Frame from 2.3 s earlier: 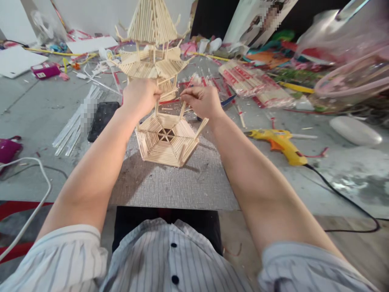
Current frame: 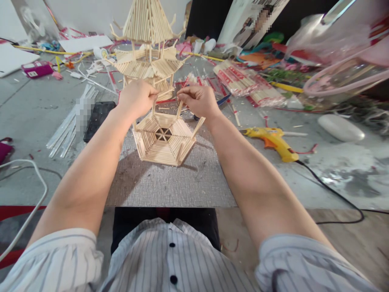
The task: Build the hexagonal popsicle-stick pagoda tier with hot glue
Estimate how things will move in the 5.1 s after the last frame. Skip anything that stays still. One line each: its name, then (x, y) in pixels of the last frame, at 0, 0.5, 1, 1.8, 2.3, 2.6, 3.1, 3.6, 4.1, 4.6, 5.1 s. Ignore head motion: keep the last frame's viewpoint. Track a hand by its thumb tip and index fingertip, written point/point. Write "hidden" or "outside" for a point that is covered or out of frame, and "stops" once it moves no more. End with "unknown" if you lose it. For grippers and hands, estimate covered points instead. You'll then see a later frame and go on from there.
hexagonal wooden stick tier: (164, 137) (164, 137) (164, 138) (181, 143) stops
left hand: (155, 98)/(158, 99) (152, 87)/(153, 89) (140, 112)/(142, 110) (165, 150)/(162, 151) (164, 151)/(163, 149) (150, 118)/(148, 112) (153, 121)/(147, 127) (155, 119)/(150, 126) (161, 107)/(156, 113) (159, 101)/(153, 116) (155, 100)/(153, 115)
right hand: (177, 95)/(174, 96) (196, 71)/(187, 81) (191, 121)/(192, 121) (203, 105)/(199, 107) (203, 106)/(200, 111) (215, 97)/(210, 96) (187, 132)/(192, 133) (188, 134)/(189, 136) stops

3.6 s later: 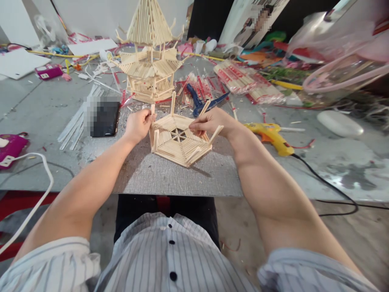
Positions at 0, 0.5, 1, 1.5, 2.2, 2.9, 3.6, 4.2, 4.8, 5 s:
left hand: (156, 115)/(152, 122) (161, 103)/(157, 109) (160, 98)/(154, 112) (156, 97)/(154, 111) (154, 97)/(153, 110) (155, 107)/(156, 110) (155, 112)/(153, 107) (152, 117)/(149, 117) (163, 134)/(161, 139) (162, 134)/(160, 139)
right hand: (187, 129)/(188, 131) (188, 129)/(189, 131) (189, 129)/(189, 131) (189, 129)/(189, 131) (190, 128)/(189, 131) (190, 128)/(189, 131) (190, 128)/(188, 131) (189, 128)/(189, 130) (211, 125)/(208, 128) (208, 130)/(208, 132)

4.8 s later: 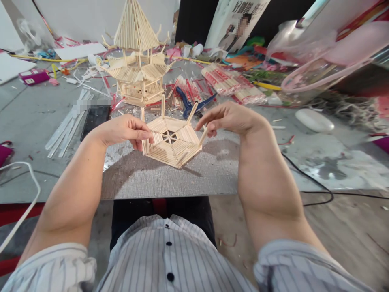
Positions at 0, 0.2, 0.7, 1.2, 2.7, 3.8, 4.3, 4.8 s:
hexagonal wooden stick tier: (171, 139) (171, 139) (169, 137) (159, 137) (162, 137) stops
left hand: (154, 138)/(152, 143) (152, 137)/(152, 143) (154, 132)/(150, 139) (138, 117)/(143, 124) (138, 126)/(141, 114) (134, 101)/(139, 108) stops
right hand: (199, 127)/(197, 130) (197, 132)/(197, 134) (196, 127)/(197, 130) (180, 113)/(182, 114) (182, 119)/(182, 124) stops

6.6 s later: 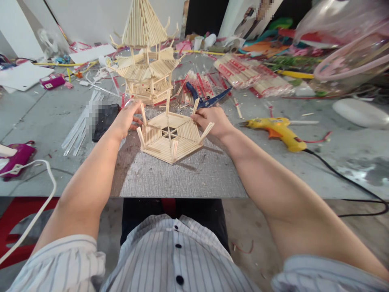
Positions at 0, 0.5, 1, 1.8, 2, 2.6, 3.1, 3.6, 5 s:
hexagonal wooden stick tier: (170, 135) (170, 135) (171, 135) (173, 135) (173, 138) (173, 138) (173, 140) (172, 139) (164, 121)
left hand: (138, 97)/(147, 106) (139, 97)/(146, 106) (139, 98)/(146, 107) (135, 97)/(144, 111) (140, 108)/(144, 120) (137, 114)/(136, 116) (135, 114)/(135, 108) (135, 109)/(134, 114) (131, 118)/(132, 113)
right hand: (192, 116)/(193, 123) (193, 116)/(193, 123) (192, 116)/(193, 123) (193, 113)/(190, 111) (192, 113)/(190, 109) (199, 107)/(199, 108) (198, 109)/(198, 109) (195, 113)/(194, 111) (190, 112)/(190, 112)

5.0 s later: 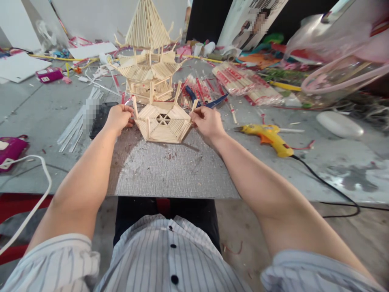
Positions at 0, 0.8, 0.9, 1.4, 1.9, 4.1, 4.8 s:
hexagonal wooden stick tier: (163, 122) (163, 123) (163, 123) (163, 123) (162, 124) (159, 132) (157, 131)
left hand: (131, 117)/(133, 112) (139, 117)/(135, 118) stops
right hand: (190, 114)/(189, 115) (192, 111)/(193, 119) (193, 111)/(194, 119) (192, 112)/(193, 120) (193, 112)/(194, 121) (184, 144)/(188, 142) (192, 137)/(201, 140)

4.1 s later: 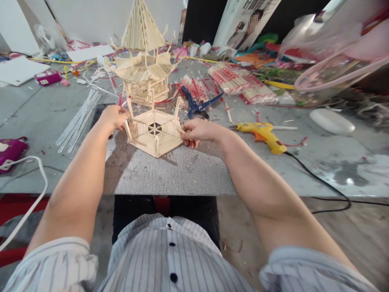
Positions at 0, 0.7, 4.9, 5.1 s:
yellow utility knife: (279, 85) (279, 85) (292, 75) (285, 88)
right hand: (180, 143)/(184, 141) (188, 136)/(197, 138) (298, 77)/(305, 78) (276, 85)/(268, 82)

